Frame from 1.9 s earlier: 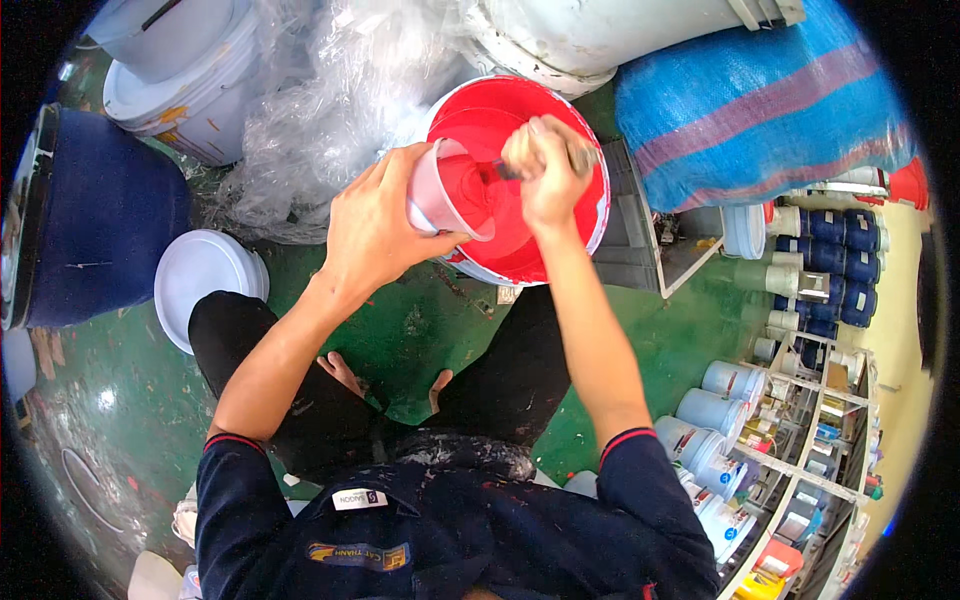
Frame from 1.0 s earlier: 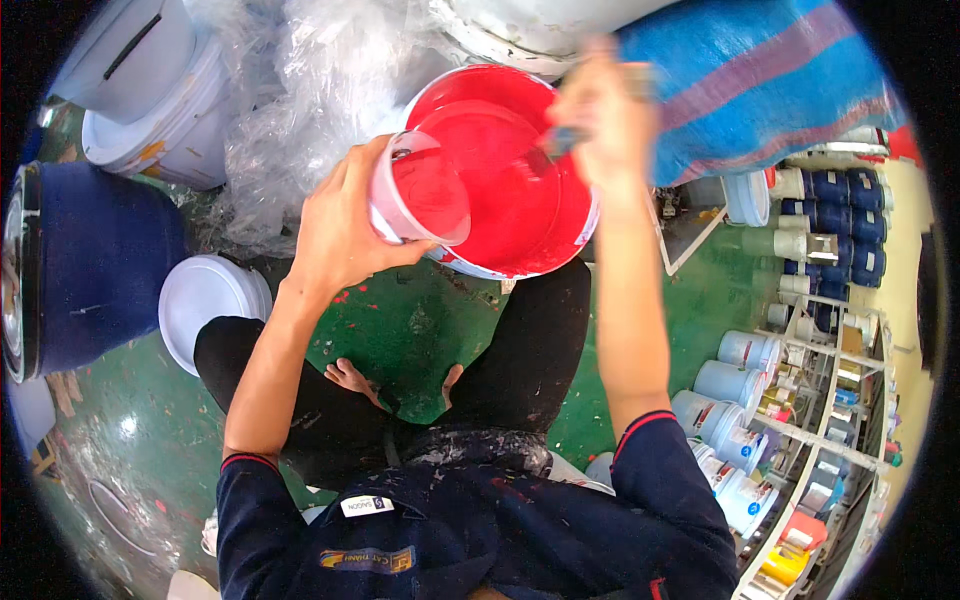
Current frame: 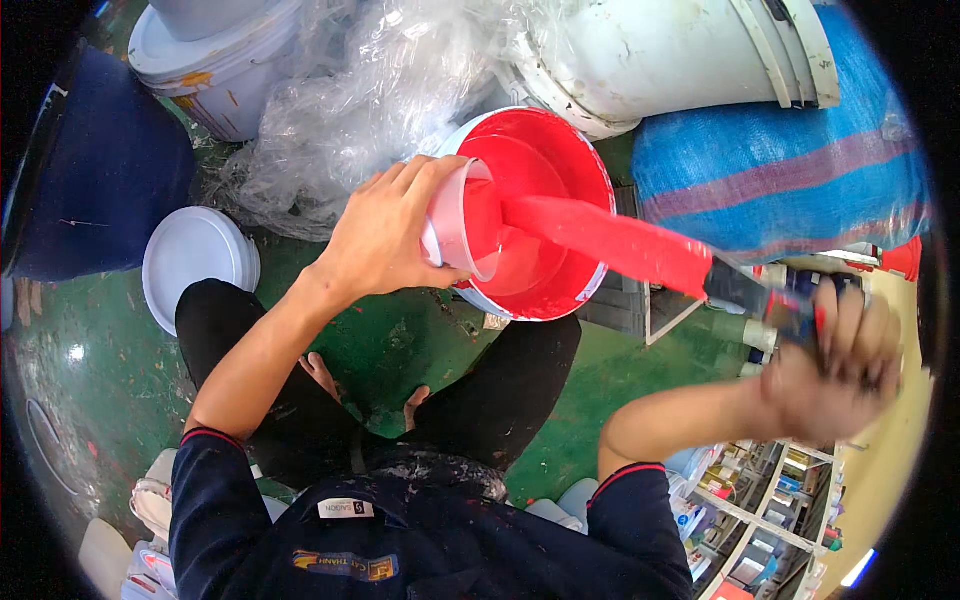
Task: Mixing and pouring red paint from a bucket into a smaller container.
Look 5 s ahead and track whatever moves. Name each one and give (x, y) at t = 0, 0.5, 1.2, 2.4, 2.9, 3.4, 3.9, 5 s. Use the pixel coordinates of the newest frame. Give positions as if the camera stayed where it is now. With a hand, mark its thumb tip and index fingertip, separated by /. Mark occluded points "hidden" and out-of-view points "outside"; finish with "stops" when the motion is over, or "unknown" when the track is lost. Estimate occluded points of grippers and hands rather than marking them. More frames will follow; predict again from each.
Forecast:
long paint spatula: (698, 270) (554, 178) (509, 193) (597, 260) (573, 210) (674, 304) (517, 221) (530, 211)
right hand: (889, 354)/(861, 371) (668, 145)/(654, 171) (562, 145)/(558, 186) (770, 289)/(720, 300) (706, 171)/(680, 216) (891, 428)/(843, 454) (631, 192)/(608, 225) (645, 179)/(612, 212)

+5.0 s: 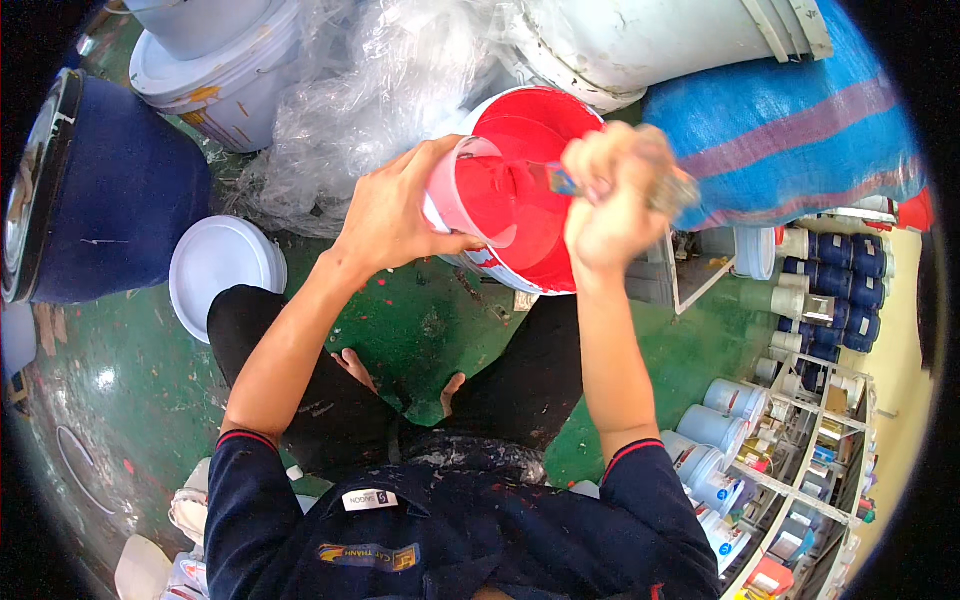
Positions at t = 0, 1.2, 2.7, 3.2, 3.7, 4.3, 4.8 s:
long paint spatula: (547, 177) (655, 249) (610, 175) (630, 215) (570, 162) (621, 225) (573, 165)
left hand: (477, 238)/(465, 140) (479, 240)/(469, 143) (474, 243)/(463, 145) (476, 243)/(463, 145) (473, 246)/(461, 148) (476, 250)/(461, 152) (468, 243)/(447, 147)
right hand: (653, 136)/(626, 171) (874, 313)/(848, 346) (764, 119)/(739, 161) (856, 260)/(812, 287) (708, 96)/(673, 132) (846, 304)/(797, 320) (727, 113)/(701, 154)

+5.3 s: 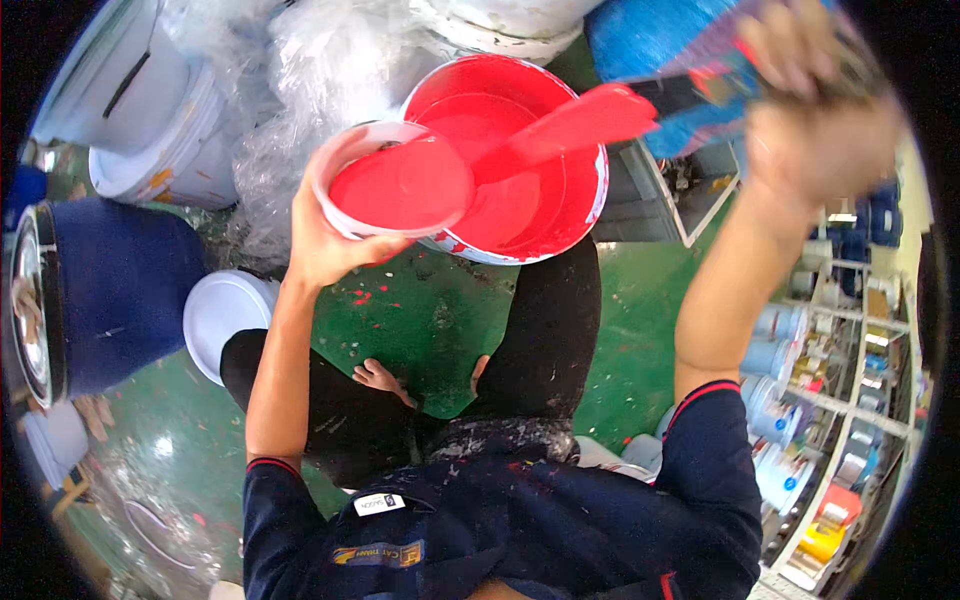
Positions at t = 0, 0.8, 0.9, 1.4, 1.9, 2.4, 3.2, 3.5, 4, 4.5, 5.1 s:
clear plastic cup: (394, 183) (460, 99) (459, 98) (457, 80) (425, 102) (419, 126) (393, 159) (476, 197) (498, 199) (471, 165) (394, 149)
long paint spatula: (638, 105) (595, 50) (612, 63) (671, 124) (715, 183) (732, 224) (717, 219) (710, 188) (697, 193) (717, 213) (675, 201)
left hand: (406, 240)/(364, 132) (475, 155)/(428, 34) (476, 153)/(425, 31) (491, 130)/(410, 25) (435, 115)/(376, 45) (348, 122)/(382, 55) (330, 186)/(356, 98) (480, 258)/(438, 124) (498, 259)/(467, 124) (487, 217)/(434, 103) (431, 180)/(335, 102)

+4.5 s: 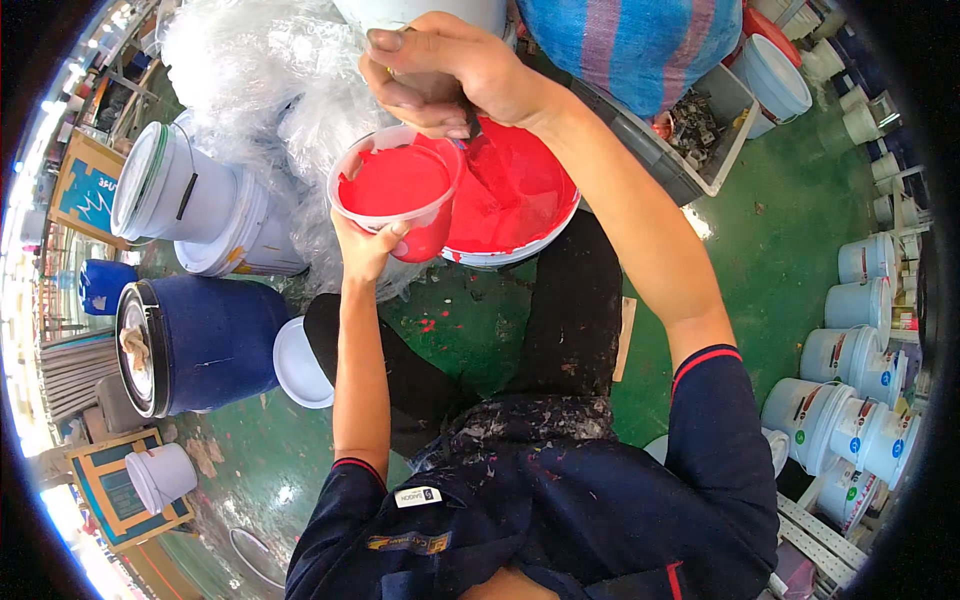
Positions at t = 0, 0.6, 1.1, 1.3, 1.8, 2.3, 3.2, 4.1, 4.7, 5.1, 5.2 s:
clear plastic cup: (398, 189) (349, 197) (250, 334) (266, 355) (280, 370) stops
long paint spatula: (470, 132) (471, 143) (497, 178) (493, 174) (481, 177) (480, 151) (574, 209) (534, 289) (592, 390) (588, 315) (562, 280)
left hand: (409, 221)/(368, 157) (371, 209)/(309, 180) (265, 330)/(226, 339) (278, 345)/(244, 366) (306, 372)/(267, 388) (331, 352)/(333, 354) (413, 231)/(422, 234) unknown
right hand: (367, 48)/(431, 110) outside/(526, 56) (593, 38)/(561, 82) (574, 35)/(541, 75) (512, 55)/(515, 88) (489, 77)/(509, 83) (643, 230)/(656, 267) (563, 381)/(552, 414) (626, 495)/(614, 532) (633, 435)/(642, 413) (599, 367)/(606, 324)

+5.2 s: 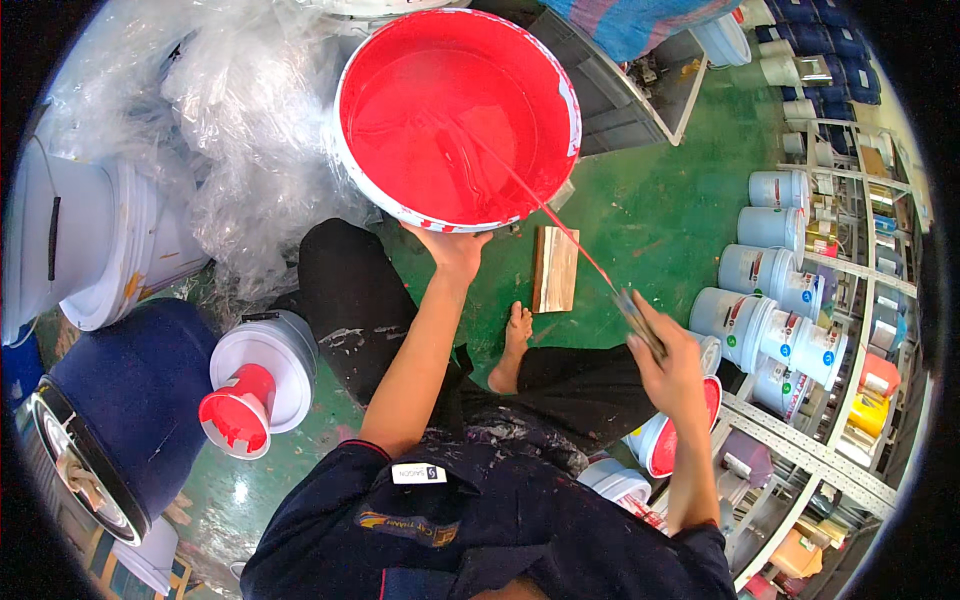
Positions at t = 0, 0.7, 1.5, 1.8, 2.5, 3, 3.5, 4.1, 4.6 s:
long paint spatula: (582, 250) (543, 254) (631, 263) (502, 197) (528, 329) (589, 283) (527, 244) (571, 367) (524, 196)
right hand: (635, 340)/(638, 298) (586, 361)/(587, 319) (675, 394)/(675, 351) (563, 290)/(540, 272) (571, 421)/(551, 407) (609, 403)/(609, 372) (548, 347)/(556, 314) (602, 454)/(607, 430) (546, 318)/(552, 283)

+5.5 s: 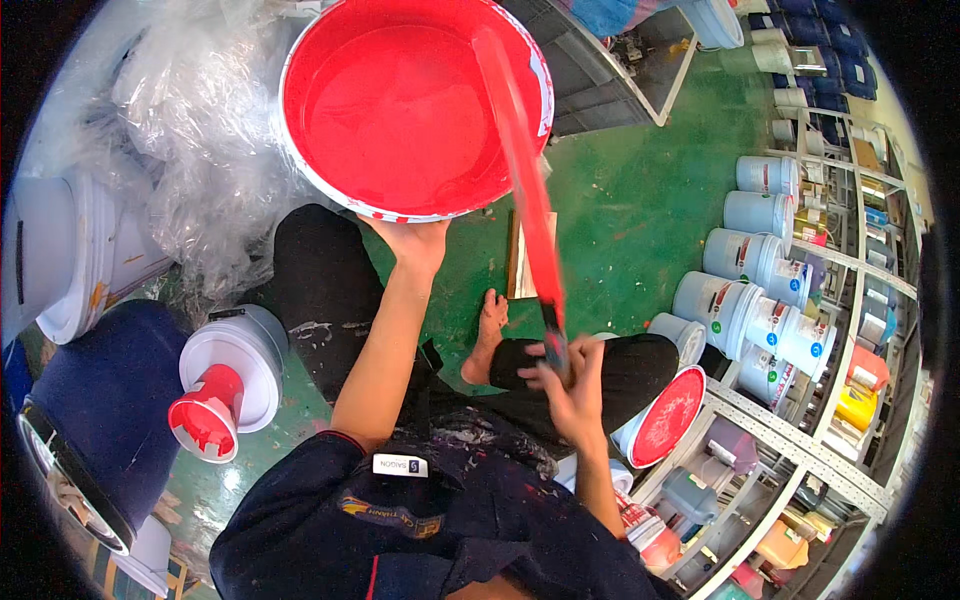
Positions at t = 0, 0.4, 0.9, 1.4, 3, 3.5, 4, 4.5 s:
long paint spatula: (538, 240) (518, 223) (631, 300) (755, 218) (732, 259) (685, 231) (673, 259) (725, 286)
left hand: (348, 203)/(400, 161) (351, 204)/(403, 169) (353, 207)/(406, 173) (350, 198)/(410, 186) (346, 192)/(407, 180) stops
right hand: (551, 364)/(567, 347) (533, 330)/(542, 310) (614, 415)/(623, 401) (712, 287)/(695, 267) (722, 278)/(715, 270) (678, 258)/(666, 254) (661, 291)/(645, 288) (708, 319)/(698, 316)

